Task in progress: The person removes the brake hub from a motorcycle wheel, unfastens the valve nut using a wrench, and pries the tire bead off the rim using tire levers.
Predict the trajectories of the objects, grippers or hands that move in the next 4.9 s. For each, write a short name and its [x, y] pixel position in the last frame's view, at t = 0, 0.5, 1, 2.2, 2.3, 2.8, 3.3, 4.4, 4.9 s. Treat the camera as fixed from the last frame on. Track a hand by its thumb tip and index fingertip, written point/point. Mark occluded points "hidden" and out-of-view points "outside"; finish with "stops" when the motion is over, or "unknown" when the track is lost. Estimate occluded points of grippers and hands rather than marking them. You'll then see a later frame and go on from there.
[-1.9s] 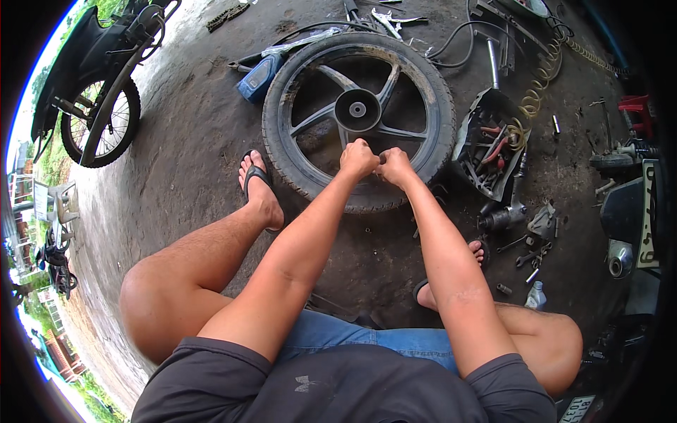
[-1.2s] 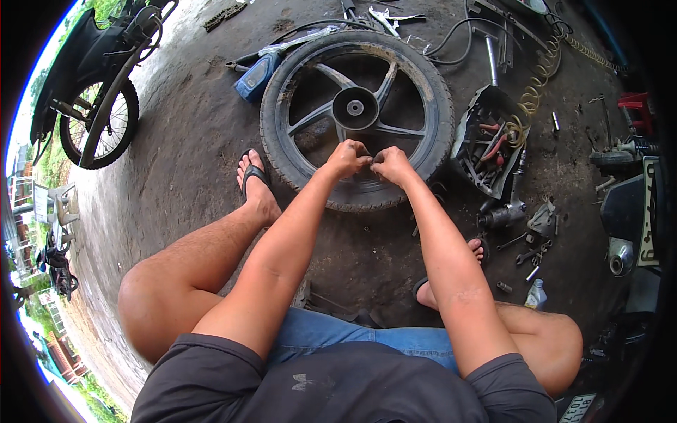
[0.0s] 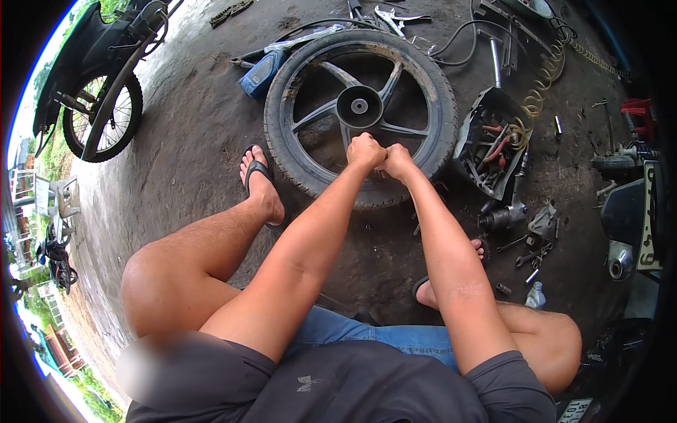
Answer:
small valve nut: hidden hidden hidden [376, 160] [373, 159] [377, 161] [376, 160] [375, 163] [459, 171]
left hand: [379, 151]/[370, 146] [373, 159]/[368, 149] [378, 157]/[373, 157] [376, 150]/[370, 158] [375, 149]/[371, 157] [376, 156]/[373, 158] [377, 156]/[367, 154] [363, 146]/[362, 143] [414, 179]/[404, 160]
right hand: [375, 167]/[380, 166] [375, 168]/[377, 166] [375, 169]/[379, 164] [374, 167]/[377, 164] [373, 167]/[377, 164] [375, 167]/[378, 165] [375, 167]/[378, 163] [375, 168]/[380, 164] [459, 175]/[457, 180]

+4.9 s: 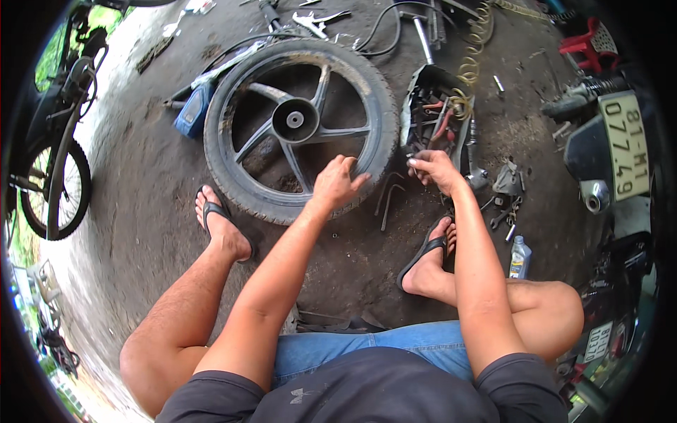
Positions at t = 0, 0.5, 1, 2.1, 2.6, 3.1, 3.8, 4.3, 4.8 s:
bent metal tire lever: [381, 190] [388, 194] [394, 157] [328, 169] [327, 169] [326, 170] [351, 164] [347, 156] [350, 161]
left hand: [368, 177]/[353, 161] [362, 196]/[342, 167] [357, 190]/[340, 170] [324, 191]/[327, 177] [324, 191]/[327, 178] [325, 185]/[324, 174] [328, 173]/[326, 173] [329, 167]/[326, 165] [326, 175]/[323, 176]
right hand: [411, 161]/[410, 166] [385, 201]/[394, 199] [389, 157]/[391, 145] [334, 165]/[335, 159] [337, 165]/[336, 163] [336, 166]/[335, 164] [337, 174]/[329, 161] [384, 110]/[376, 105] [332, 172]/[330, 165]

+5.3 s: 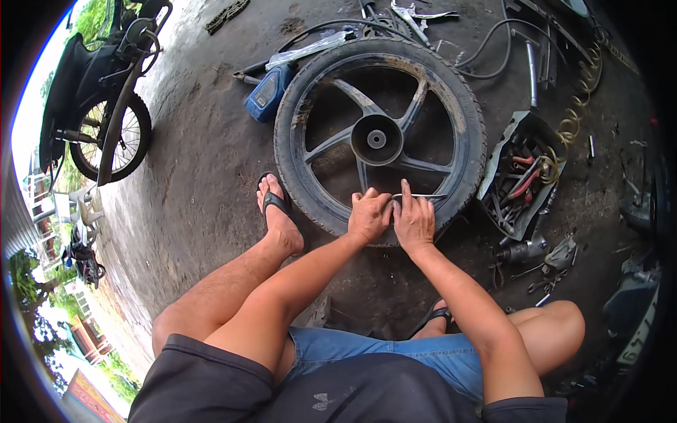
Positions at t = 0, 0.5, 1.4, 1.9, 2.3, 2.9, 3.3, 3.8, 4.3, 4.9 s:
bent metal tire lever: [421, 196] [421, 194] [422, 197] [421, 200] [417, 199] [417, 198] [421, 200] [415, 201] [413, 201] [409, 203]
left hand: [391, 206]/[391, 200] [390, 208]/[387, 206] [270, 130]/[280, 151] [274, 136]/[283, 153] [278, 90]/[280, 110] [331, 46]/[320, 67] [363, 39]/[351, 52] [415, 42]/[391, 49] [480, 103]/[458, 95] [477, 105]/[462, 97]
right hand: [396, 205]/[403, 184] [391, 199]/[398, 199] [393, 206]/[400, 206] [391, 209]/[400, 209] [388, 208]/[396, 208] [389, 208]/[397, 208] [393, 212]/[399, 210] [388, 212]/[395, 209] [385, 214]/[391, 209] [383, 214]/[388, 209]

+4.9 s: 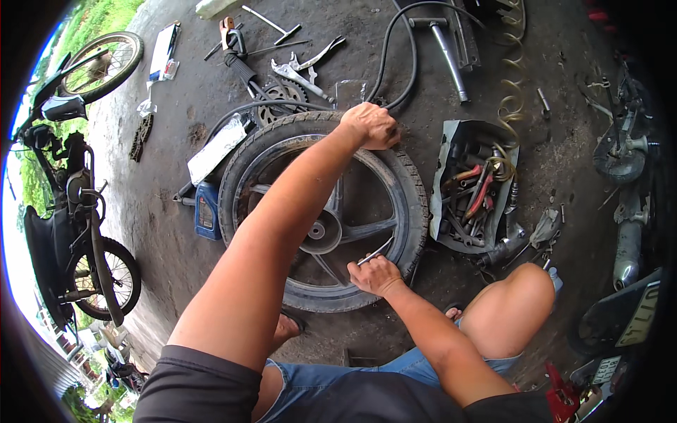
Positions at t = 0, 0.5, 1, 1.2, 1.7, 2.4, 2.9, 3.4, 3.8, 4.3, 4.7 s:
left hand: [399, 136]/[381, 132] [442, 144]/[437, 132] [440, 146]/[431, 133] [445, 207]/[444, 195] [449, 234]/[447, 214] [240, 267]/[258, 272] [239, 265]/[258, 265] [262, 259]/[271, 259] [260, 258]/[269, 257] [251, 247]/[263, 248] [246, 243]/[261, 244]
right hand: [355, 273]/[357, 268] [360, 267]/[350, 253] [351, 271]/[346, 254] [353, 269]/[356, 263] [351, 267]/[355, 266] [352, 263]/[359, 260] stops

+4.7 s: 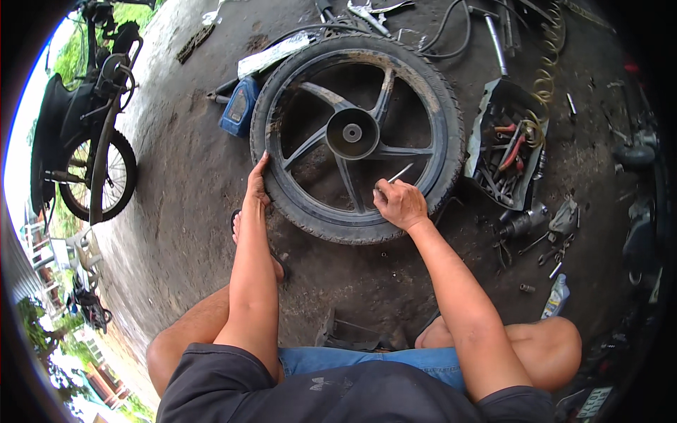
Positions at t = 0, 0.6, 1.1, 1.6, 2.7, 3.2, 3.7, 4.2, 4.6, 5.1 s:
motorcycle wheel with tire: [353, 135] [340, 130] [348, 140] [362, 162] [344, 129] [343, 132] stops
bent metal tire lever: [397, 177] [434, 162] [464, 179] [482, 190] [425, 203] [425, 203] [425, 202] [426, 202] [447, 217] [445, 225]
left hand: [266, 153]/[280, 161] [233, 120]/[237, 122] [373, 226]/[399, 199] [394, 256]/[405, 214] [415, 201]/[395, 180] [417, 205]/[394, 183] [415, 203]/[396, 184] [416, 201]/[399, 188] [378, 199]/[371, 186] [371, 201]/[349, 186]
right hand: [378, 192]/[383, 190] [445, 133]/[437, 146] [498, 155]/[478, 142] [477, 174]/[469, 178] [434, 197]/[433, 201] [428, 202]/[430, 210] [426, 199]/[432, 213] [423, 198]/[432, 205] [448, 197]/[461, 200] [405, 171]/[414, 163]

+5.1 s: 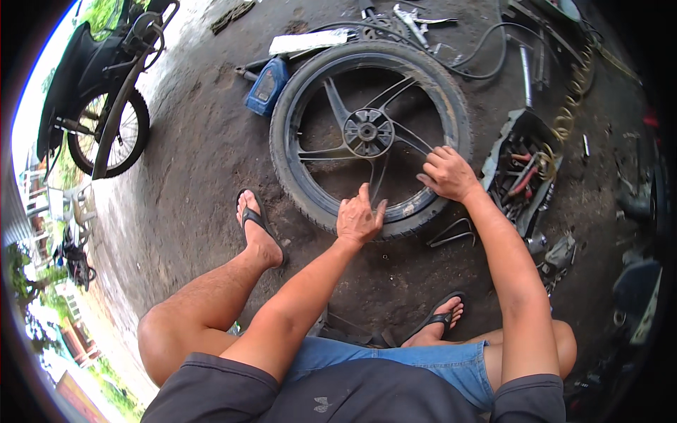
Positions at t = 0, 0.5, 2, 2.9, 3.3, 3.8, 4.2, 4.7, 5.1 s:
left hand: [383, 202]/[364, 185] [372, 194]/[359, 180] [319, 48]/[314, 63] [419, 44]/[401, 50] [476, 97]/[464, 88] [468, 91]/[463, 80] [456, 61]/[453, 54] [382, 31]/[375, 29] [322, 48]/[317, 46]
right hand: [422, 180]/[432, 174] [427, 174]/[426, 161] [427, 182]/[425, 160] [424, 181]/[424, 162] [421, 177]/[423, 163] [433, 141]/[441, 125] [469, 119]/[471, 125] stops

